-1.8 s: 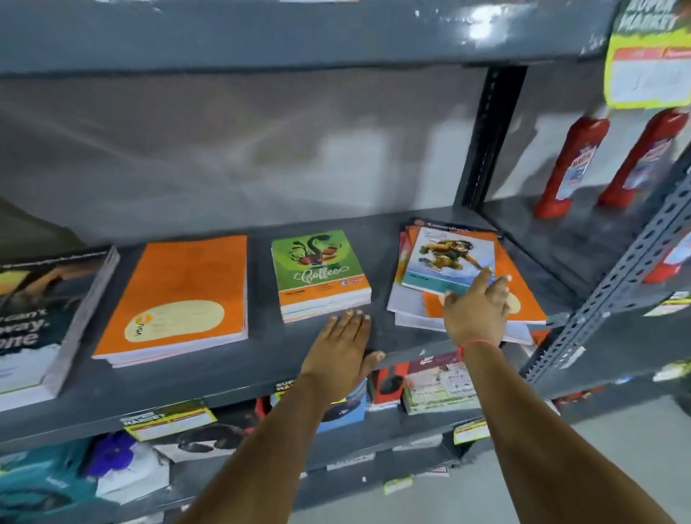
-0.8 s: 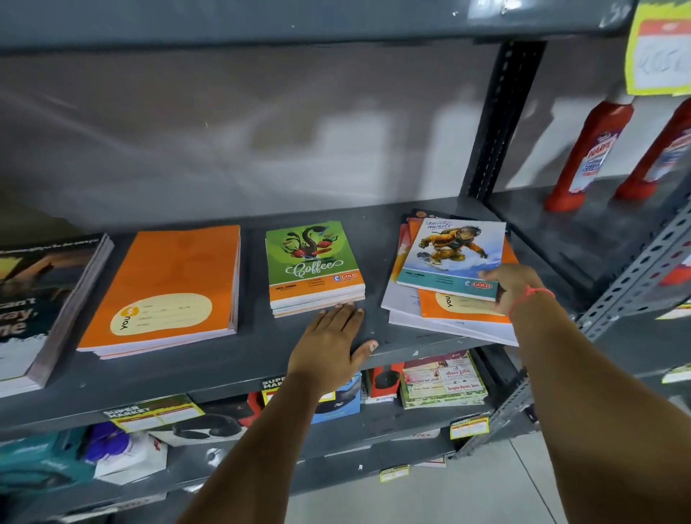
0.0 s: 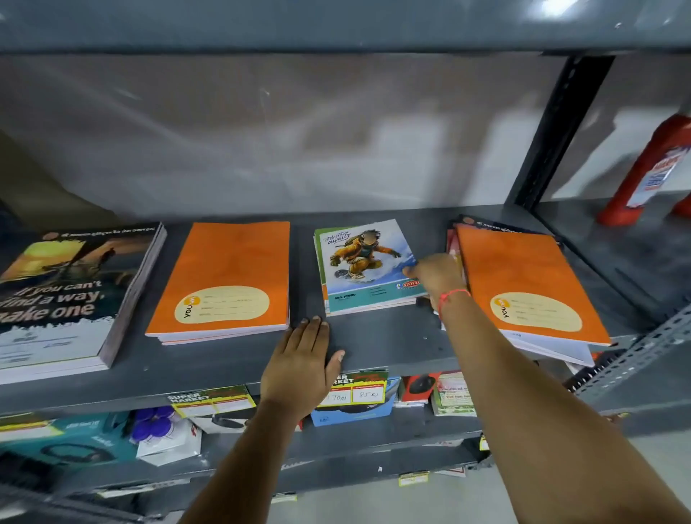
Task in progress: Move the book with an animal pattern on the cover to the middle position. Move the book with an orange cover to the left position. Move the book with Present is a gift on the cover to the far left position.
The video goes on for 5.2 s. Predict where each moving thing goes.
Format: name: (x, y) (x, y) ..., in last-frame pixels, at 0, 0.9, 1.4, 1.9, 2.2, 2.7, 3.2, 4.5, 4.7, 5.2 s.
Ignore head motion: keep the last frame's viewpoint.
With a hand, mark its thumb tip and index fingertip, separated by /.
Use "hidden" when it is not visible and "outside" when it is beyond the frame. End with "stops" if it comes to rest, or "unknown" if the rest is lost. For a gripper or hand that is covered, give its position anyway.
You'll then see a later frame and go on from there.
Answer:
orange notebook: (526, 281) (536, 280) (547, 278) (350, 224) (221, 257) (223, 282) stops
"Present is a gift" book: (534, 344) (534, 344) (534, 344) (534, 344) (534, 344) (534, 344) (514, 284) (517, 271) (467, 246) (116, 256)
left hand: (339, 344)/(321, 349) (481, 308)/(484, 319) (497, 301)/(490, 295) (298, 256)/(286, 251) (168, 296)/(146, 301) (159, 304)/(158, 284) (452, 303)/(448, 321) (450, 285)/(461, 278) (393, 286)/(399, 266) outside
right hand: (404, 267)/(406, 274) (582, 324)/(590, 322) (588, 320)/(599, 317) (394, 260)/(403, 246) (271, 286)/(281, 280) (274, 288)/(295, 278) (536, 292)/(537, 299) (589, 316)/(603, 311) (545, 293)/(563, 285) (143, 304)/(141, 296)

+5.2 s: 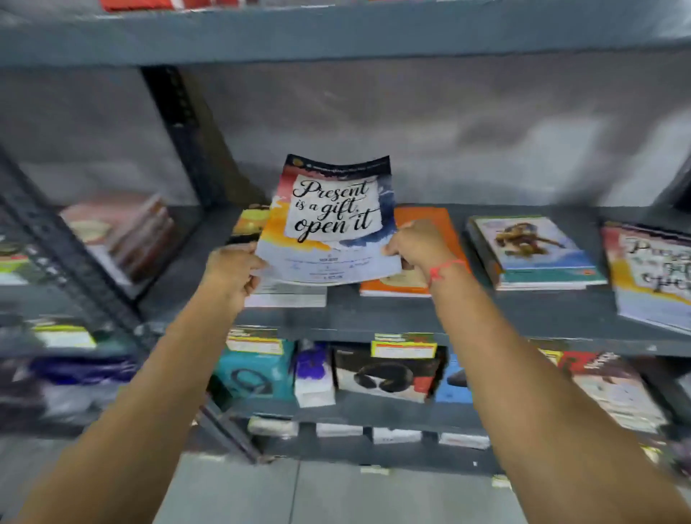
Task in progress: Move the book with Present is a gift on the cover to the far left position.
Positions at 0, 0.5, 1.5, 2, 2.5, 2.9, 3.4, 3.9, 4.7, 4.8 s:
"Present is a gift" book: (333, 220) (276, 251) (266, 249) (266, 249) (266, 249) (266, 249) (266, 249) hidden hidden hidden
"Present is a gift" book: (655, 272) (655, 272) (655, 272) outside outside (660, 236) (350, 208) (271, 255) (272, 254) (277, 255)
left hand: (262, 268)/(270, 254) (195, 291)/(199, 284) (579, 267)/(591, 257) (646, 296)/(648, 308) (653, 307)/(673, 301) (599, 273)/(599, 265) (285, 259)/(283, 247) (210, 300)/(215, 288) (175, 248)/(208, 246) (209, 288)/(209, 258)
right hand: (384, 254)/(399, 244) (313, 279)/(315, 279) (631, 266)/(624, 270) outside outside outside (406, 255)/(418, 243) (310, 292)/(324, 285) (328, 249)/(323, 251) (329, 245)/(314, 251)

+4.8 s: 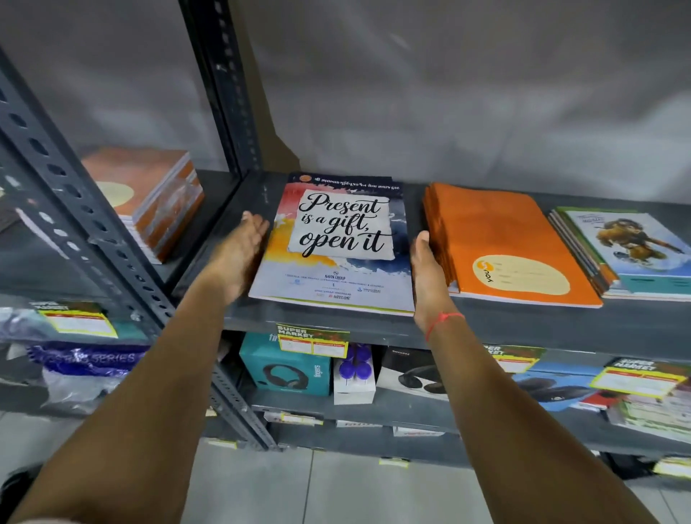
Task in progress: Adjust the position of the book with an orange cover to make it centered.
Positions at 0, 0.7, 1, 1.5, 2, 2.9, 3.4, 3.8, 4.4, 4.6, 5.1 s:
"Present is a gift" book: (339, 239) (335, 238) (335, 237) (338, 232) (338, 228) (339, 223) stops
left hand: (258, 274)/(256, 237) (270, 268)/(263, 251) (275, 303)/(259, 261) (273, 300)/(263, 265) (272, 292)/(259, 265) (269, 285)/(257, 264) (313, 271)/(277, 237) (477, 276)/(444, 258) (471, 297)/(449, 264) (469, 297)/(449, 264) (471, 284)/(447, 263)
right hand: (419, 232)/(393, 238) (385, 267)/(402, 242) (377, 313)/(402, 255) (382, 305)/(400, 260) (381, 297)/(400, 257) (386, 292)/(404, 258) (439, 297)/(434, 273) (591, 274)/(593, 261) (570, 305)/(572, 265) (572, 304)/(574, 266) (568, 291)/(575, 265)

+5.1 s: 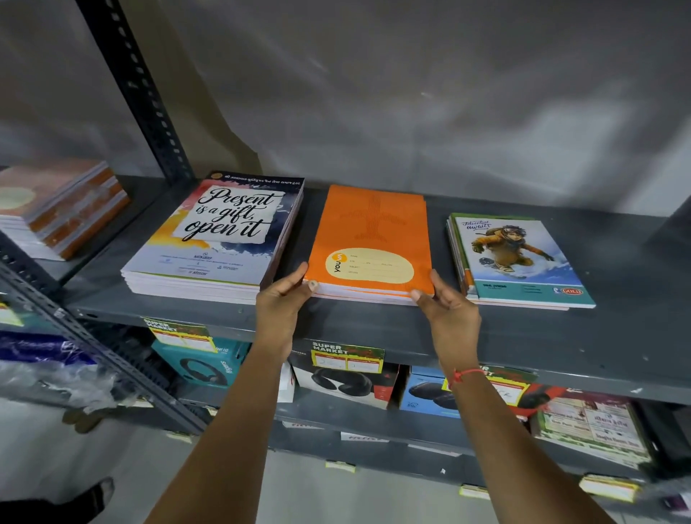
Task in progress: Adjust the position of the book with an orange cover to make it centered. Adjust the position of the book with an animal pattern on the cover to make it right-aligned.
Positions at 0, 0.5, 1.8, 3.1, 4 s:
small book with snowboarding animal cover: (517, 258) (517, 258) (517, 258) (498, 258) (494, 250)
orange notebook: (373, 240) (372, 236) (370, 232) (395, 233) (395, 233)
left hand: (316, 285)/(305, 264) (314, 281)/(305, 264) (313, 277)/(304, 263) (486, 294)/(469, 267) (476, 289)/(463, 275)
right hand: (411, 294)/(431, 270) (413, 298)/(431, 271) (413, 289)/(429, 271) (562, 303)/(571, 272) (568, 297)/(571, 275)

